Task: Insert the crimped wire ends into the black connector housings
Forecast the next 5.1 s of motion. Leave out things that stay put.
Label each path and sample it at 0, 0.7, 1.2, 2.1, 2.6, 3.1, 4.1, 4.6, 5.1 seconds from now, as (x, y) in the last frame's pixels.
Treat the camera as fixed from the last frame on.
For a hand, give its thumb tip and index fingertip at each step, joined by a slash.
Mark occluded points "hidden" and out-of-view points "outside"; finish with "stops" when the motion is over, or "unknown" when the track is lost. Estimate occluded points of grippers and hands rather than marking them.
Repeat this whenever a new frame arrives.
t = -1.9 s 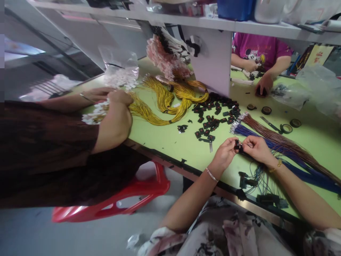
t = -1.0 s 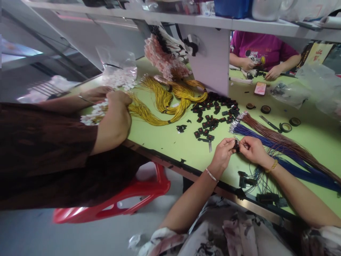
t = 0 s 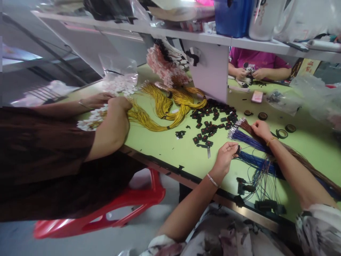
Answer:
black connector housing: (238, 150) (237, 150) (236, 149) (238, 152) (236, 158) hidden hidden hidden hidden
brown crimped wire: (290, 153) (286, 152) (284, 168) (278, 174) hidden hidden hidden hidden hidden
left hand: (240, 145)/(238, 146) (238, 146)/(237, 146) (236, 145)/(236, 145) (239, 147)/(238, 147) (247, 159)/(249, 156) (241, 166)/(247, 161) (233, 145)/(233, 139) (234, 148)/(236, 144) (235, 150)/(235, 146)
right hand: (252, 126)/(253, 128) (244, 123)/(245, 126) (243, 149)/(245, 151) (242, 151)/(244, 155) (247, 145)/(248, 150) (242, 153)/(245, 155) (243, 145)/(245, 149) (240, 152)/(242, 157) (239, 152)/(241, 158)

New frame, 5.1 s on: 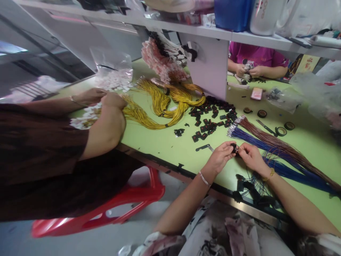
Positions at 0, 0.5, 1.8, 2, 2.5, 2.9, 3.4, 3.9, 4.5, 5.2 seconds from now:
dark blue crimped wire: hidden hidden (284, 168) (284, 169) (283, 170) (282, 170) (278, 168) (277, 168) hidden hidden
brown crimped wire: hidden hidden hidden hidden hidden hidden (292, 153) (291, 151) (288, 167) (286, 169)
left hand: (235, 148)/(235, 144) (237, 150)/(235, 147) (238, 147)/(238, 143) (238, 147)/(238, 143) (239, 147)/(238, 144) (240, 148)/(237, 146) (241, 145)/(239, 143) (241, 146)/(239, 144) stops
right hand: (239, 150)/(241, 156) (237, 152)/(240, 157) (245, 148)/(247, 152) (244, 150)/(246, 154) (244, 151)/(246, 155) (242, 151)/(243, 155) (249, 129)/(248, 131) (251, 123)/(252, 126) (245, 146)/(246, 147) (246, 150)/(247, 151)

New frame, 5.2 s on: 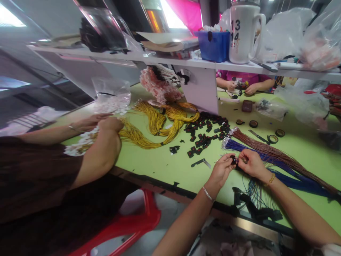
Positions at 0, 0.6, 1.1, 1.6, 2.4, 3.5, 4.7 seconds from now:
black connector housing: hidden hidden hidden (191, 154) (226, 158) (228, 162) (231, 160)
blue crimped wire: hidden hidden hidden (277, 179) (273, 178) (271, 178) (268, 177)
left hand: (234, 159)/(234, 155) (236, 160)/(236, 157) (275, 218)/(278, 207) (191, 155)/(195, 154) (226, 157)/(227, 154) (230, 161)/(228, 158) (233, 158)/(232, 155)
right hand: (240, 160)/(242, 162) (239, 161)/(241, 163) (237, 165)/(238, 164) (239, 160)/(241, 164) (234, 162)/(234, 164) (232, 165)/(232, 168) (244, 134)/(245, 136)

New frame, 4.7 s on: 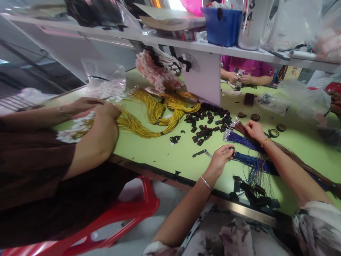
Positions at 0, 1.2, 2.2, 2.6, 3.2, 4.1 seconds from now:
dark blue crimped wire: hidden (276, 155) (275, 154) (275, 168) (274, 171) (268, 172)
right hand: (245, 127)/(246, 129) (246, 139)/(247, 141) (235, 137)/(237, 139) (238, 154)/(241, 156) (236, 155)/(238, 158) (234, 131)/(235, 133)

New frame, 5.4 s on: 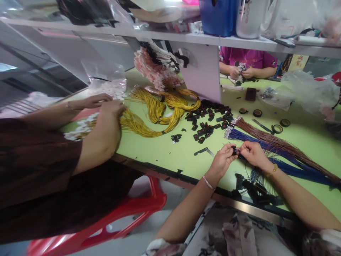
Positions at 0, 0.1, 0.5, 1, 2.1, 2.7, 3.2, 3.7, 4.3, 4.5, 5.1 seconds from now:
black connector housing: hidden hidden hidden hidden hidden hidden (198, 141) (231, 149) (232, 151) stops
left hand: (234, 149)/(235, 146) (234, 149)/(235, 146) (235, 150)/(235, 147) (237, 151)/(235, 148) (260, 186)/(265, 181) (199, 147)/(210, 142) (204, 145)/(203, 141) (231, 146)/(231, 145) (233, 149)/(233, 147) (235, 151)/(232, 150) (236, 150)/(232, 151)
right hand: (241, 150)/(243, 154) (241, 151)/(243, 154) (241, 150)/(245, 155) (241, 151)/(244, 155) (240, 151)/(241, 154) (235, 153)/(236, 155) (236, 151)/(238, 154) (239, 154)/(239, 157) stops

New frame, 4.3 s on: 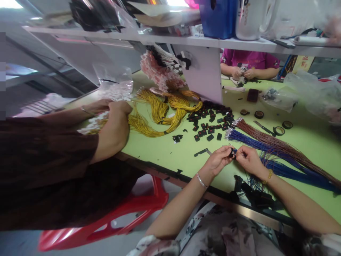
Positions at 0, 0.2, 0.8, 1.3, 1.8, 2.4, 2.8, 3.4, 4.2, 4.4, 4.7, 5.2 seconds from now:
dark blue crimped wire: hidden hidden hidden (281, 157) (281, 156) (282, 169) (281, 171) (280, 172) (275, 170) stops
left hand: (233, 151)/(233, 149) (235, 153)/(232, 152) (235, 152)/(232, 152) (240, 150)/(239, 146) (239, 152)/(239, 148) (236, 151)/(236, 147) (236, 151)/(236, 148) (237, 152)/(235, 149) (241, 149)/(239, 147) stops
right hand: (238, 156)/(238, 159) (236, 157)/(237, 160) (235, 156)/(237, 160) (246, 138)/(246, 139) (242, 134)/(242, 136) (242, 151)/(244, 154) (242, 154)/(245, 158) (239, 155)/(241, 159) (250, 127)/(251, 129) (245, 125)/(246, 127) (249, 119)/(249, 121) (240, 128)/(241, 130)

